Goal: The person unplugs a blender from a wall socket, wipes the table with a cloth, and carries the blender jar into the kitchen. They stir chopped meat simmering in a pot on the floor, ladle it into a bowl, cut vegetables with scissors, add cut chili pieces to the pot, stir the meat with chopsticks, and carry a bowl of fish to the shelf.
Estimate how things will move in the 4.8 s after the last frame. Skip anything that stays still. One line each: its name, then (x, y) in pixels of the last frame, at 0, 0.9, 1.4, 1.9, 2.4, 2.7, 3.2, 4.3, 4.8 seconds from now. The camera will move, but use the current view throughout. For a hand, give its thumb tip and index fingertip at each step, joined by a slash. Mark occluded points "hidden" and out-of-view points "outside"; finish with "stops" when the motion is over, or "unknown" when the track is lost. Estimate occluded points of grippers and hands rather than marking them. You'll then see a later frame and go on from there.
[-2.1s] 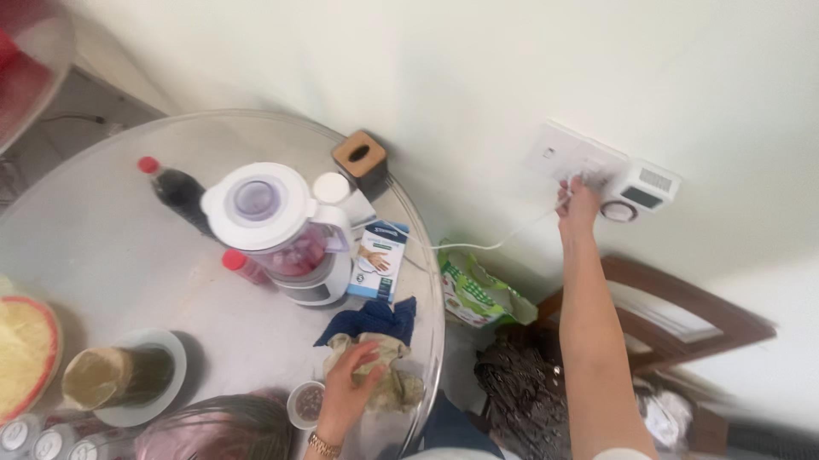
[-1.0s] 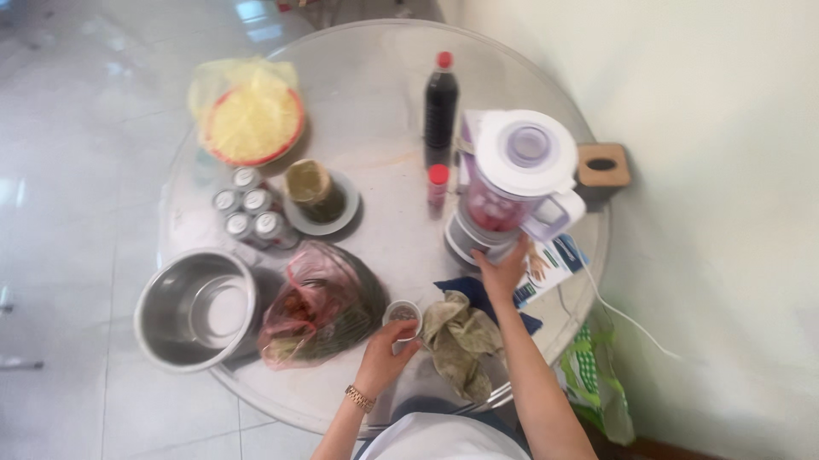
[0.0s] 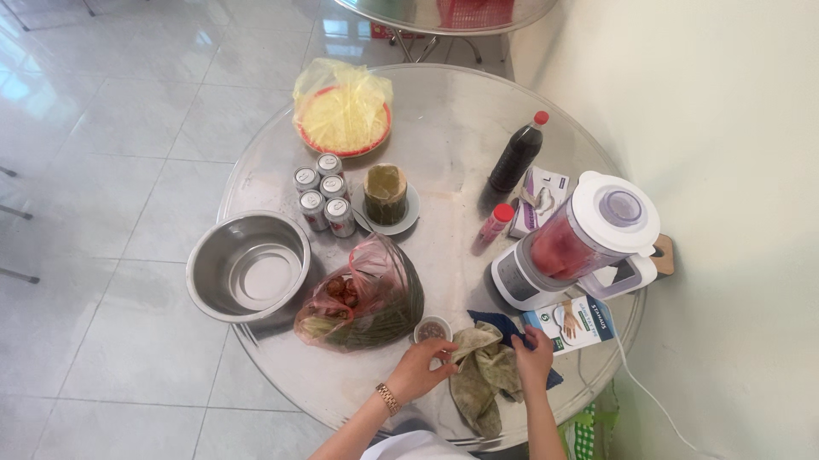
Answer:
beige cloth: (485, 376) (485, 376) (485, 376) (476, 377) (522, 432) (495, 444) (450, 399) stops
left hand: (456, 370)/(455, 349) (449, 398)/(454, 377) (423, 398)/(430, 377) (440, 421)/(450, 400) (519, 412)/(540, 419) (498, 435)/(508, 433) (386, 411)/(393, 397) (432, 404)/(450, 369) (433, 402)/(452, 368)
right hand: (511, 327)/(527, 316) (531, 376)/(535, 373) (526, 394)/(534, 384) (476, 384)/(492, 358) (547, 441)/(557, 421) (500, 423)/(511, 408) (421, 407)/(443, 369) (441, 402)/(448, 372) (445, 402)/(449, 373)

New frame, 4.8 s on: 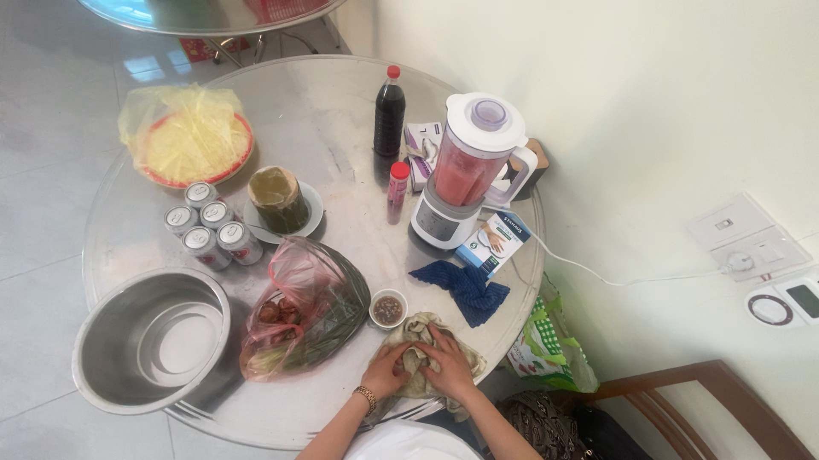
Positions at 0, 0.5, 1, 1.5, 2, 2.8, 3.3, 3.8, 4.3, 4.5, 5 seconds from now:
left hand: (410, 375)/(413, 337) (411, 375)/(412, 338) (409, 377)/(412, 339) (407, 381)/(411, 345) stops
right hand: (420, 369)/(412, 343) (420, 371)/(413, 343) (421, 372)/(413, 343) (450, 268)/(457, 292) (437, 239)/(449, 261) (438, 238)/(449, 256) (438, 237)/(450, 254) (442, 233)/(454, 254) (440, 232)/(454, 248) stops

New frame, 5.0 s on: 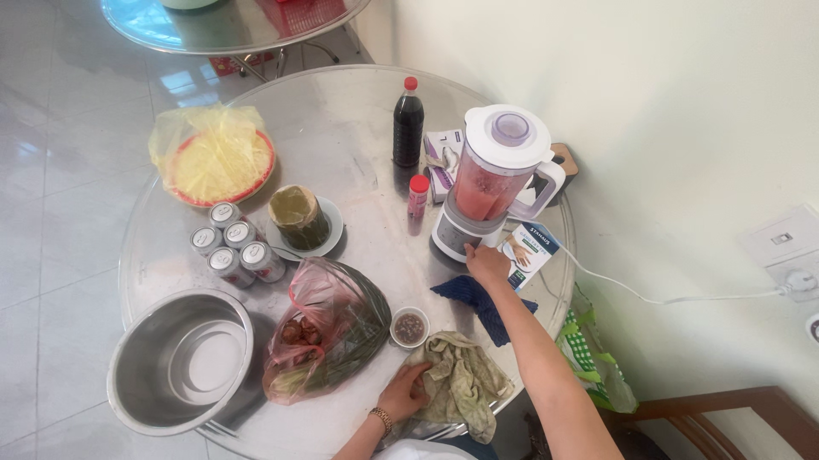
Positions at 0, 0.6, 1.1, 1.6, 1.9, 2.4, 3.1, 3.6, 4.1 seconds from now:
blender jar with white lid: (499, 165) (499, 165) (499, 165) (499, 165) (499, 165) (499, 165) (472, 106) outside hidden
left hand: (429, 399)/(432, 361) (429, 400)/(433, 363) (428, 401)/(432, 364) (451, 342)/(429, 300) (489, 254)/(427, 210) (481, 245)/(414, 205) (441, 268)/(350, 247) outside unknown
right hand: (463, 239)/(477, 256) (461, 248)/(474, 263) (457, 249)/(473, 264) (543, 232)/(556, 228) (509, 210)/(529, 167) (509, 185)/(505, 165) (519, 136)/(523, 112) (336, 398)/(311, 396) outside

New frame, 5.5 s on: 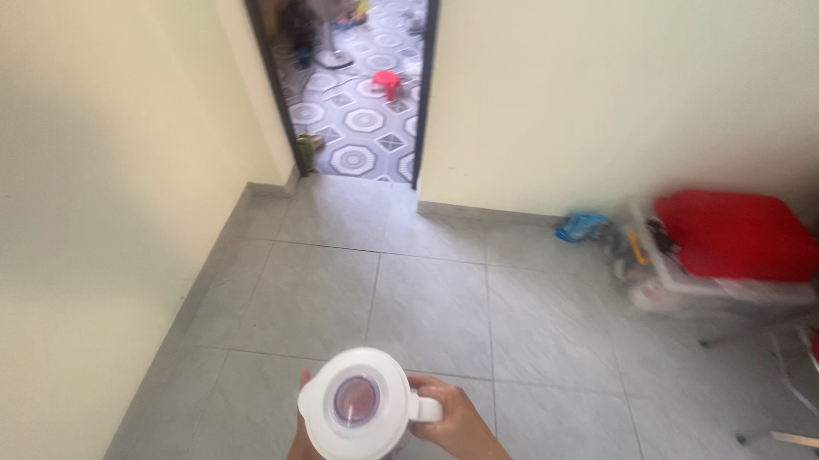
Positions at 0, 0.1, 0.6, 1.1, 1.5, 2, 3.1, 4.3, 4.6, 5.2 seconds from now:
blender jar with white lid: (358, 406) (341, 348) (362, 151) (343, 54) (357, 27) (377, 23) outside outside outside (427, 22)
left hand: (374, 453)/(351, 369) (354, 390)/(328, 323) (367, 188)/(322, 141) (348, 87)/(312, 56) (358, 53)/(336, 27) (375, 45)/(361, 19) (407, 5)/outside outside outside outside
right hand: (409, 430)/(400, 408) (389, 364)/(388, 354) (392, 175)/(387, 166) (367, 77)/(365, 72) (374, 51)/(374, 46) (387, 43)/(391, 38) (416, 12)/(420, 11) outside (412, 6)/(415, 9) (415, 31)/(420, 35)

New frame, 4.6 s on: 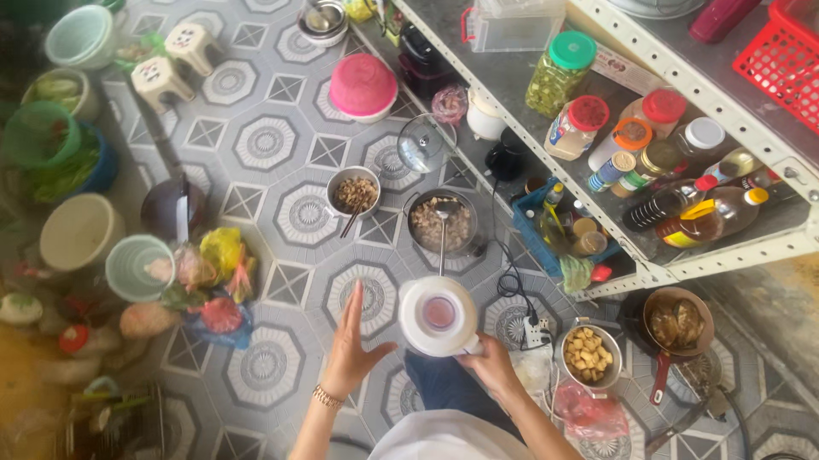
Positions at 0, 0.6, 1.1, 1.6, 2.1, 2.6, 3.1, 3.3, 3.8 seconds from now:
blender jar with white lid: (436, 317) (522, 333) (506, 385) (519, 413) (500, 420) (508, 352) (515, 326) (517, 330) (488, 302)
left hand: (395, 345)/(357, 282) (374, 282)/(377, 253) (409, 281)/(421, 266) (441, 299)/(455, 292) (456, 302)/(468, 297) (452, 263)/(464, 256) (401, 202)/(407, 194) (399, 201)/(404, 198) (417, 201)/(418, 191)
right hand: (457, 358)/(457, 338) (496, 387)/(512, 381) (482, 421)/(491, 425) (504, 442)/(512, 450) (499, 443)/(503, 449) (510, 390)/(517, 390) (524, 363)/(529, 363) (525, 366)/(529, 367) (450, 284)/(462, 270)

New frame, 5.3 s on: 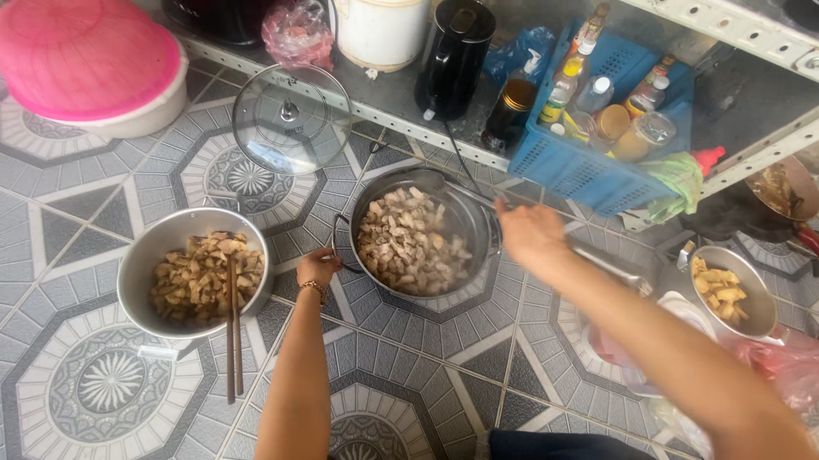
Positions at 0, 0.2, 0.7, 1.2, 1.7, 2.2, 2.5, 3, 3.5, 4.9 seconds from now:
long metal ladle: (525, 226) (483, 256) (571, 329) (544, 249) (565, 282) (533, 260) (498, 232) (509, 218) (580, 242) (555, 269)
left hand: (345, 253)/(338, 243) (343, 251)/(339, 242) (349, 258)/(334, 226) (349, 259)/(336, 226) (349, 257)/(337, 225) (348, 256)/(338, 227) (349, 256)/(337, 227) (350, 256)/(338, 225) (348, 260)/(337, 234) (350, 261)/(338, 232)
right hand: (516, 222)/(504, 195) (476, 262)/(459, 226) (608, 361)/(550, 311) (533, 251)/(516, 219) (580, 307)/(532, 265) (536, 274)/(510, 239) (483, 231)/(468, 204) (498, 230)/(470, 206) (561, 253)/(556, 250) (538, 274)/(528, 259)

